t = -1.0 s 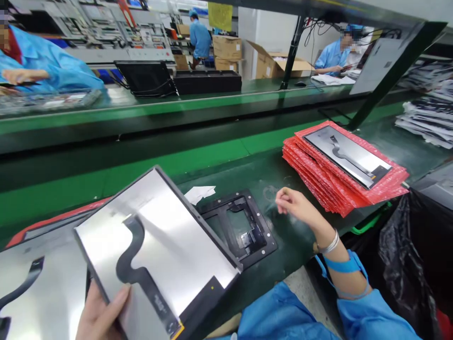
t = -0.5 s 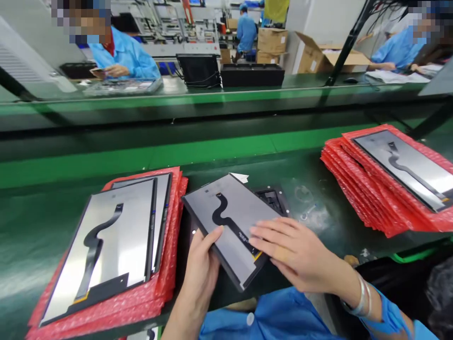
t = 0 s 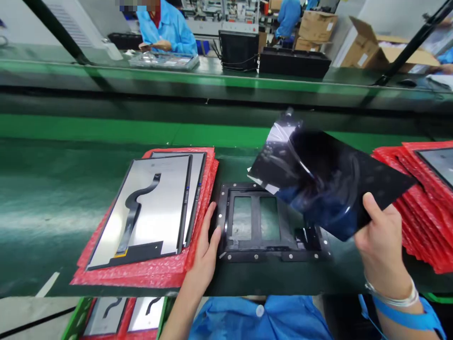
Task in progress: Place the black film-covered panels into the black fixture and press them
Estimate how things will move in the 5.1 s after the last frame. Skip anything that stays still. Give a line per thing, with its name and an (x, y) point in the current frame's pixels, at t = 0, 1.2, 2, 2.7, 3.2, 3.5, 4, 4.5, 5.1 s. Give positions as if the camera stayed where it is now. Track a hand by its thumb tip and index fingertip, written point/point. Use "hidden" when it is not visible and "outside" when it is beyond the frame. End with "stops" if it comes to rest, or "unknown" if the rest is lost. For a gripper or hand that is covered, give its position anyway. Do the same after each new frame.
black film-covered display panel: (329, 179) (275, 223) (273, 222) (269, 220) (266, 220) (264, 218) (270, 214) (268, 215) (261, 196)
left hand: (221, 225)/(214, 203) (225, 235)/(226, 211) (231, 234)/(235, 218) (233, 234)/(233, 216) (317, 261)/(320, 237) (310, 241)/(312, 226) (279, 189)/(275, 180) (231, 179)/(227, 181) (217, 175)/(215, 178)
right hand: (360, 194)/(359, 192) (303, 209)/(308, 205) (300, 206)/(305, 202) (303, 201)/(322, 216) (297, 188)/(312, 194) (298, 187)/(311, 193) (305, 179)/(309, 189) (323, 176)/(324, 194) (326, 187)/(335, 204)

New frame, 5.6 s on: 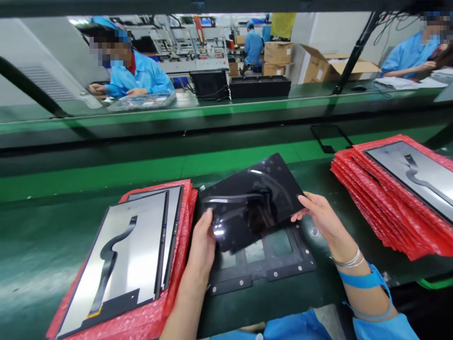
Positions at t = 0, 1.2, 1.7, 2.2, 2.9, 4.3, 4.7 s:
black film-covered display panel: (251, 203) (247, 151) (158, 173) stops
black film-covered display panel: (117, 260) (117, 260) (117, 260) (117, 260) (113, 260) (229, 238) (248, 233)
thin black plastic frame: (331, 138) (331, 138) (294, 140) (251, 228) (248, 248) (281, 232) (281, 232)
left hand: (216, 209)/(221, 208) (211, 215)/(226, 212) (215, 214)/(226, 212) (99, 266)/(86, 253) (79, 259)/(64, 274) (215, 239)/(208, 225) (239, 237)/(232, 217)
right hand: (296, 197)/(298, 204) (275, 148)/(279, 148) (294, 154)/(296, 146) (304, 246)/(284, 237) (286, 267)/(271, 255) (332, 218)/(331, 217) (267, 266)/(253, 257)

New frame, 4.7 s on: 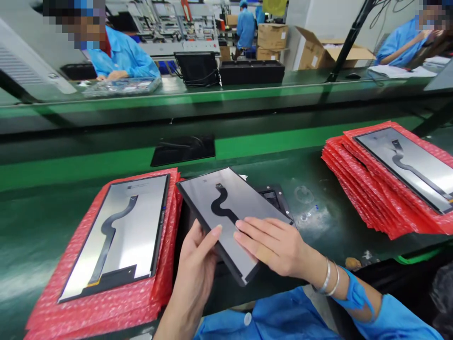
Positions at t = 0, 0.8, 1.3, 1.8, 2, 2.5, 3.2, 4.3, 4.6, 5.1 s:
black film-covered display panel: (234, 219) (249, 228) (249, 230) (248, 228) (247, 228) (243, 227) (239, 227) (243, 225) (233, 206) (248, 182)
left hand: (223, 223)/(218, 205) (200, 245)/(199, 222) (203, 247)/(204, 224) (205, 246)/(207, 226) (206, 246)/(207, 226) (205, 245)/(205, 226) (284, 257)/(290, 236) (192, 199)/(193, 201) (174, 192)/(175, 197) (207, 193)/(210, 195)
right hand: (251, 250)/(237, 242) (267, 208)/(272, 202) (263, 209)/(271, 205) (262, 208)/(269, 203) (259, 208)/(268, 203) (272, 206)/(291, 217) (268, 196)/(282, 194) (276, 182)/(281, 196) (276, 191)/(275, 195) (287, 178)/(284, 185)

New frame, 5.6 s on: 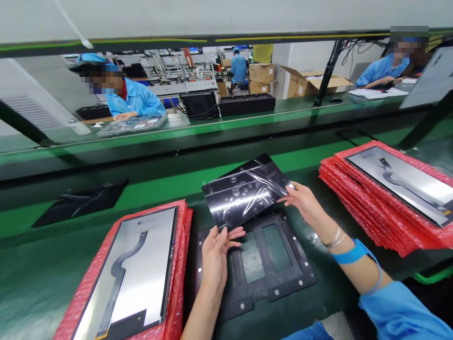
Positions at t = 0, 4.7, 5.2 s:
black film-covered display panel: (246, 192) (183, 178) (183, 178)
right hand: (280, 185)/(283, 186) (432, 196)/(441, 184) (452, 173)/outside

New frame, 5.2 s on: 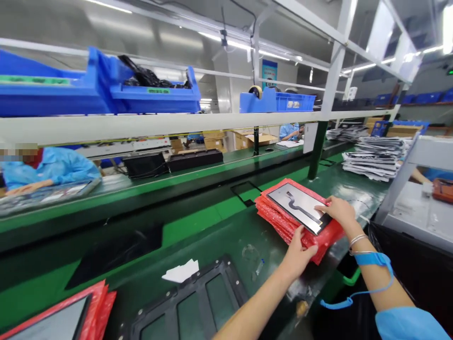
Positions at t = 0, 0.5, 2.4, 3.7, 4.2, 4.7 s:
black film-covered display panel: (301, 207) hidden hidden (172, 281) (173, 286) (119, 293)
thin black plastic frame: (248, 193) (248, 193) (248, 193) (248, 193) (216, 210) (217, 236)
left hand: (321, 250)/(311, 224) (289, 229)/(276, 218) unknown

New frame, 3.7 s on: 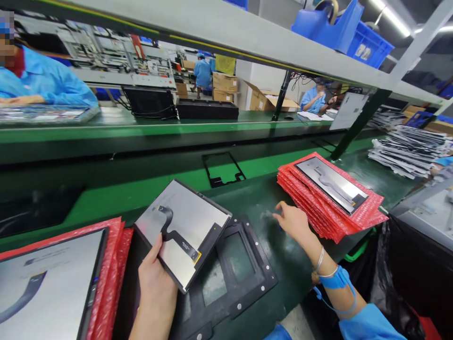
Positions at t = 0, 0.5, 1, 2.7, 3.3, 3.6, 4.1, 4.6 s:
black film-covered display panel: (183, 232) (183, 237) (121, 240) hidden (217, 285) (217, 285) (218, 281) (217, 281)
thin black plastic frame: (224, 169) (216, 169) (213, 201) (173, 310) hidden hidden hidden hidden
left hand: (166, 236)/(169, 227) (161, 240)/(168, 230) (106, 254)/(96, 247) outside/(129, 311) outside/(150, 304) outside/(156, 302) (158, 336)/(167, 301) (165, 333)/(170, 302)
right hand: (274, 215)/(273, 212) (202, 185)/(209, 180) (245, 223)/(233, 211) unknown

